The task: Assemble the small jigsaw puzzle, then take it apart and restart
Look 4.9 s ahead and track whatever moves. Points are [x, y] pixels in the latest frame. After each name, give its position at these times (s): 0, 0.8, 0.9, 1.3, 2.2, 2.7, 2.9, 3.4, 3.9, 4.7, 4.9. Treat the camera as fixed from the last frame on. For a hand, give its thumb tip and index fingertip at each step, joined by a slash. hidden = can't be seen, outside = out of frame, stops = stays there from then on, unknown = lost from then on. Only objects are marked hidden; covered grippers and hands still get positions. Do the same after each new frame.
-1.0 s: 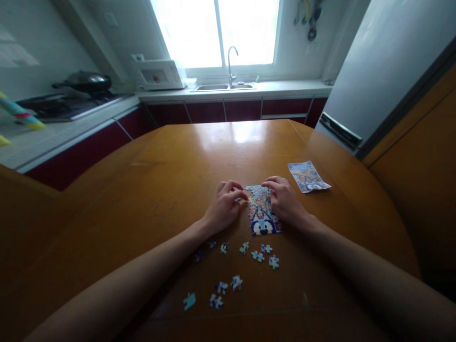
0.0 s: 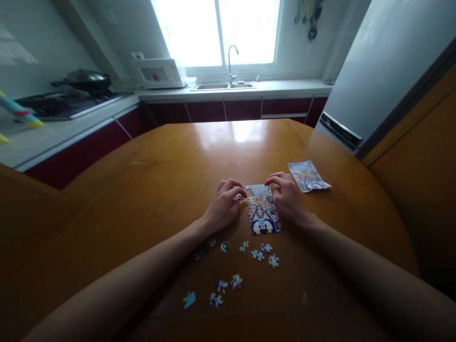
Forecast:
light blue patterned puzzle piece: [257, 255] [257, 255] [257, 255] [255, 254] [263, 205] [257, 211] [256, 202] [250, 194] stops
left hand: [235, 199]/[247, 199] [236, 200]/[250, 197] [237, 199]/[250, 198] [236, 199]/[249, 199] [236, 201]/[249, 199] [237, 200]/[249, 199] [236, 201]/[249, 199] [241, 200]/[251, 197] stops
right hand: [276, 188]/[265, 188] [262, 208]/[257, 207] [259, 233]/[258, 233] [260, 255]/[261, 258] [270, 206]/[261, 209] [272, 215]/[257, 217] [270, 212]/[254, 205] [261, 204]/[249, 194] stops

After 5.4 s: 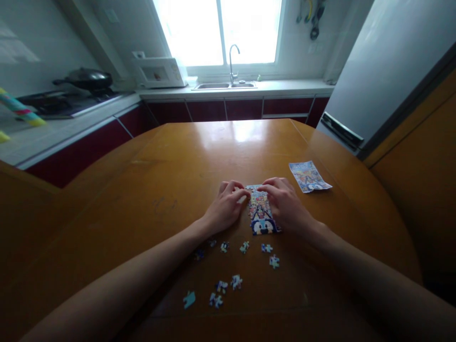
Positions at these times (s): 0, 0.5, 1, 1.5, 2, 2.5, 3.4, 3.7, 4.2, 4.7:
left hand: [242, 200]/[251, 197] [241, 198]/[250, 196] [241, 197]/[250, 194] [238, 201]/[252, 198] [234, 199]/[246, 194] [231, 194]/[238, 195] [245, 199]/[250, 198] [242, 198]/[247, 195] stops
right hand: [269, 196]/[256, 191] [274, 197]/[263, 196] [278, 196]/[268, 196] [277, 197]/[266, 198] [272, 198]/[264, 200] [277, 186]/[270, 187] [268, 197]/[253, 198] [271, 192]/[257, 191] [275, 186]/[264, 186] [275, 187]/[265, 187]

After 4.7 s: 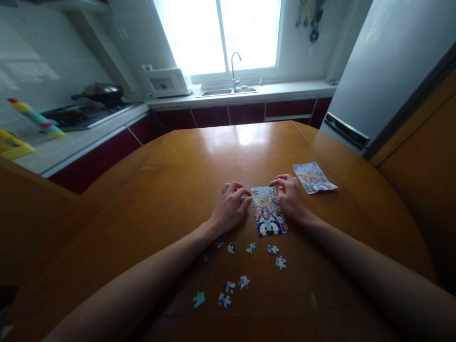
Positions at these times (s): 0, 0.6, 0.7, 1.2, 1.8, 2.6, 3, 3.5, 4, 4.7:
left hand: [247, 198]/[251, 198] [246, 198]/[250, 197] [245, 197]/[249, 194] [236, 191]/[244, 188] [246, 199]/[244, 196] [245, 196]/[248, 190] [248, 193]/[245, 188] [252, 193]/[246, 183] [246, 196]/[251, 193] [249, 198]/[253, 195]
right hand: [280, 188]/[270, 189] [279, 190]/[271, 189] [279, 189]/[271, 187] [280, 189]/[271, 187] [280, 189]/[271, 189] [278, 190]/[270, 189] [262, 196]/[260, 192] [255, 202]/[254, 201] [265, 192]/[262, 193] [264, 198]/[256, 197]

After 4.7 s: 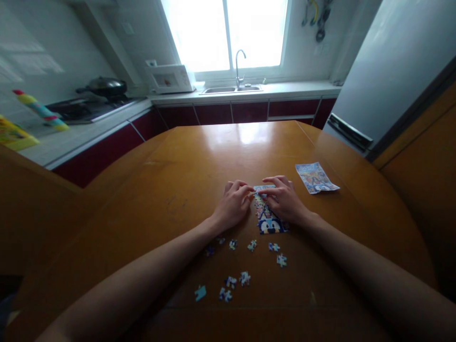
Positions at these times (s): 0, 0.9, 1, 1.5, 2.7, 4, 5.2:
left hand: [251, 196]/[255, 193] [250, 196]/[254, 191] [249, 196]/[253, 192] [248, 198]/[255, 194] [244, 196]/[257, 192] [244, 195]/[252, 190] [238, 193]/[248, 187]
right hand: [266, 196]/[257, 195] [270, 190]/[260, 189] [273, 189]/[263, 188] [275, 188]/[265, 188] [279, 187]/[267, 187] [283, 186]/[277, 184] [270, 204]/[267, 205]

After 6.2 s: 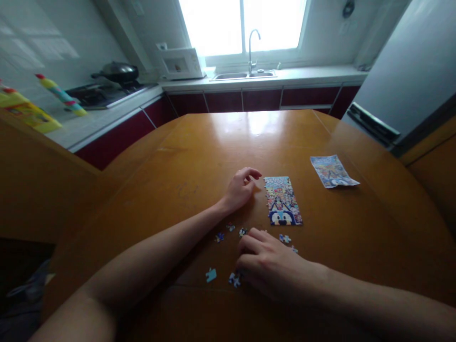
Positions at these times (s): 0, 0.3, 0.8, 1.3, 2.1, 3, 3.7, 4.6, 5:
purple and white puzzle piece: [239, 271] [241, 263] [270, 205] [265, 214] [264, 218] stops
left hand: [251, 182]/[261, 178] [251, 183]/[261, 178] [265, 188]/[267, 189] [260, 186]/[266, 187] stops
right hand: [245, 275]/[245, 277] [251, 262]/[243, 265] [273, 204]/[271, 208] [269, 214]/[268, 218] [267, 216]/[265, 218] [272, 209]/[271, 214] [269, 218]/[271, 218] [273, 211]/[270, 207] [269, 219]/[270, 215]

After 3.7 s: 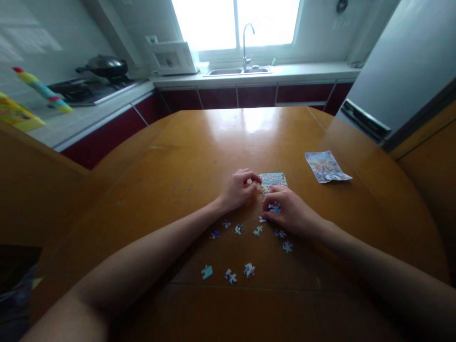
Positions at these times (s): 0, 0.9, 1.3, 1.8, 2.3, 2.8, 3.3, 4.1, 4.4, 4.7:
left hand: [254, 184]/[261, 184] [254, 184]/[261, 184] [255, 183]/[261, 184] [254, 183]/[260, 184] [253, 183]/[260, 183] [253, 183]/[260, 183] [253, 183]/[260, 183] [252, 179]/[257, 175] [244, 211]/[238, 210] [220, 230]/[219, 233]
right hand: [264, 215]/[267, 214] [268, 207]/[265, 204] [265, 215]/[265, 211] [278, 191]/[273, 191] [276, 192]/[274, 191] [264, 213]/[265, 215] [269, 201]/[265, 202] [269, 198]/[265, 200] [273, 193]/[268, 195] [275, 190]/[271, 193]

